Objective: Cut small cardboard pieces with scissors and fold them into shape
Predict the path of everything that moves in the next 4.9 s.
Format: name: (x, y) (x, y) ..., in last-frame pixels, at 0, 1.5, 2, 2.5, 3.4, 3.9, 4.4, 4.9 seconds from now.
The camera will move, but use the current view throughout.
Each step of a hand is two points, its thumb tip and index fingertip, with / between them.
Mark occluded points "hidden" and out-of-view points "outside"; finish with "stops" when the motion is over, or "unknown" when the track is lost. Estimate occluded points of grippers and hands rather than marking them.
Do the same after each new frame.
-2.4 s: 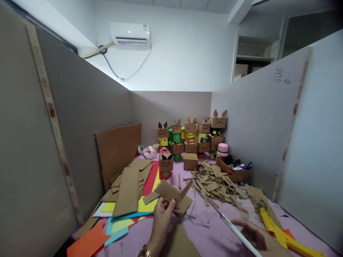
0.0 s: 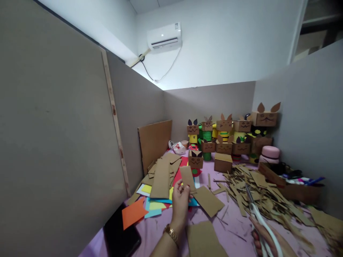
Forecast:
white-handled scissors: (256, 214) (249, 214) (253, 223) (250, 214) (277, 224) stops
small cardboard rectangle: (200, 234) (200, 234) (200, 234) (200, 234) (233, 227) (234, 228) (229, 242) (229, 239)
large cardboard square: (210, 248) (210, 248) (210, 248) (210, 248) (215, 253) (201, 231) (184, 213) (181, 210)
wide cardboard strip: (187, 178) (152, 171) (151, 178) stops
left hand: (188, 184)/(183, 180) (166, 179)/(155, 172) (206, 213)/(207, 191) (205, 201)/(205, 209) (213, 225)/(207, 216) (191, 201)/(188, 203) (179, 191)/(179, 186) (206, 200)/(198, 191)
right hand: (246, 221)/(251, 225) (240, 221)/(242, 217) (245, 223)/(245, 213) (262, 232)/(256, 214) (239, 224)/(239, 228) (238, 224)/(242, 231) (236, 236)/(231, 236) (236, 234)/(232, 234)

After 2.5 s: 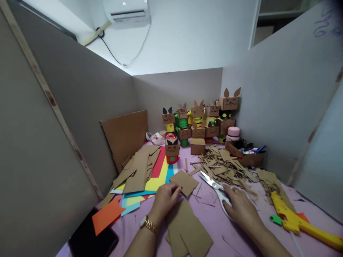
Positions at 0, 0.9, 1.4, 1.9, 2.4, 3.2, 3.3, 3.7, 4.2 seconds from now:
white-handled scissors: (217, 188) (233, 194) stops
square cardboard piece: (184, 182) (184, 182) (184, 182) (184, 182) (186, 184) (202, 200) (204, 205) (203, 195) (192, 189)
small cardboard rectangle: (180, 214) (206, 202) (206, 203) (203, 216) (203, 213) (219, 202) (213, 206) (211, 199) (213, 188)
large cardboard square: (194, 236) (187, 235) (174, 219) (157, 206) (155, 205) stops
left hand: (181, 188)/(181, 195) (188, 207)/(183, 201) (167, 191)/(164, 194) (155, 185)/(155, 179) (182, 186)/(176, 179) (183, 198)/(190, 194) (187, 200)/(194, 195) (184, 194)/(187, 183) (189, 189)/(191, 182)
right hand: (227, 200)/(223, 186) (208, 199)/(209, 202) (208, 199)/(211, 205) (206, 211)/(203, 212) (206, 209)/(203, 209) (220, 192)/(216, 189) (217, 195)/(214, 193) (218, 192)/(215, 193) (220, 186)/(215, 184)

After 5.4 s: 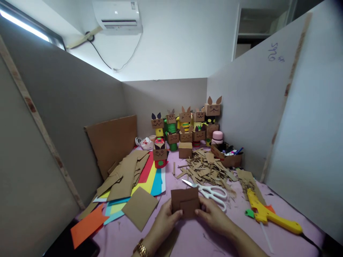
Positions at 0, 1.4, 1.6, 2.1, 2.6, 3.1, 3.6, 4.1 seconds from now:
square cardboard piece: (185, 198) (184, 196) (183, 195) (184, 196) (190, 191) (185, 195) (176, 183) (184, 188)
small cardboard rectangle: (189, 208) (188, 206) (188, 206) (187, 205) (191, 199) (182, 194) (174, 190) (179, 195)
left hand: (184, 212)/(186, 197) (182, 212)/(185, 195) (182, 211)/(184, 195) (184, 209)/(184, 193) (174, 196)/(179, 195) (185, 207)/(184, 195) (174, 197)/(173, 194) (180, 202)/(182, 195)
right hand: (196, 213)/(187, 201) (195, 208)/(187, 199) (196, 211)/(189, 197) (194, 206)/(189, 202) (194, 200)/(192, 200) (193, 201)/(191, 202) (196, 194)/(194, 202) (197, 193)/(194, 201)

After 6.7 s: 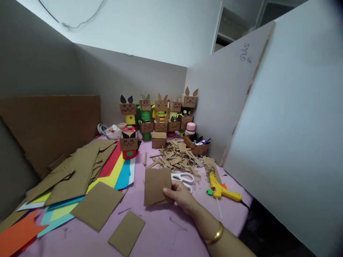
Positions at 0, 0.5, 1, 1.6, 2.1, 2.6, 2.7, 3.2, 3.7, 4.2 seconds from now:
square cardboard piece: (158, 186) (158, 185) (169, 171) (174, 168) (165, 176) (172, 169) (170, 170) (157, 189) (157, 195) (157, 193)
small cardboard rectangle: (159, 199) (158, 199) (165, 189) (172, 180) (164, 190) (160, 195) (160, 196) (156, 202) (161, 202) (162, 202)
right hand: (165, 190)/(160, 187) (164, 190)/(160, 186) (173, 176)/(171, 173) (178, 173)/(177, 171) (170, 182)/(167, 179) (174, 177)/(172, 174) (173, 177)/(172, 175) (164, 195)/(160, 191) (167, 189)/(163, 198) (166, 189)/(163, 195)

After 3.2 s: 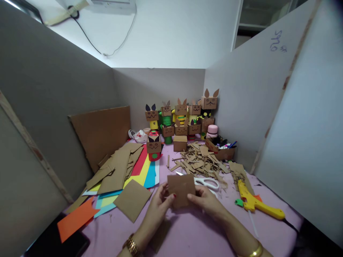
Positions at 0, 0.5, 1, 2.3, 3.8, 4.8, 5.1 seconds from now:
left hand: (173, 193)/(174, 183) (176, 203)/(170, 185) (175, 206)/(180, 193) (178, 204)/(178, 194) (177, 205)/(177, 193) (178, 205)/(181, 198) (175, 204)/(178, 199)
right hand: (189, 196)/(184, 192) (190, 191)/(188, 200) (190, 191)/(187, 196) (188, 204)/(183, 198) (189, 201)/(183, 201) (190, 201)/(187, 207) (189, 199)/(184, 203)

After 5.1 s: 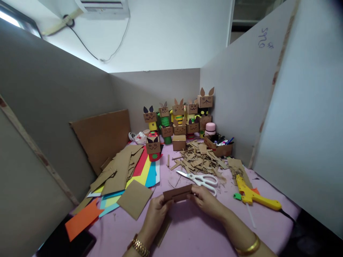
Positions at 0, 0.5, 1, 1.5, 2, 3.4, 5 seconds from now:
left hand: (174, 201)/(178, 196) (172, 201)/(177, 195) (175, 202)/(179, 194) (180, 203)/(181, 195) (173, 200)/(177, 194) (176, 198)/(177, 196) (177, 201)/(180, 188)
right hand: (188, 196)/(183, 200) (188, 194)/(183, 195) (189, 198)/(186, 202) (186, 200)/(187, 207) (187, 193)/(188, 205) (180, 204)/(182, 206) (189, 189)/(187, 192)

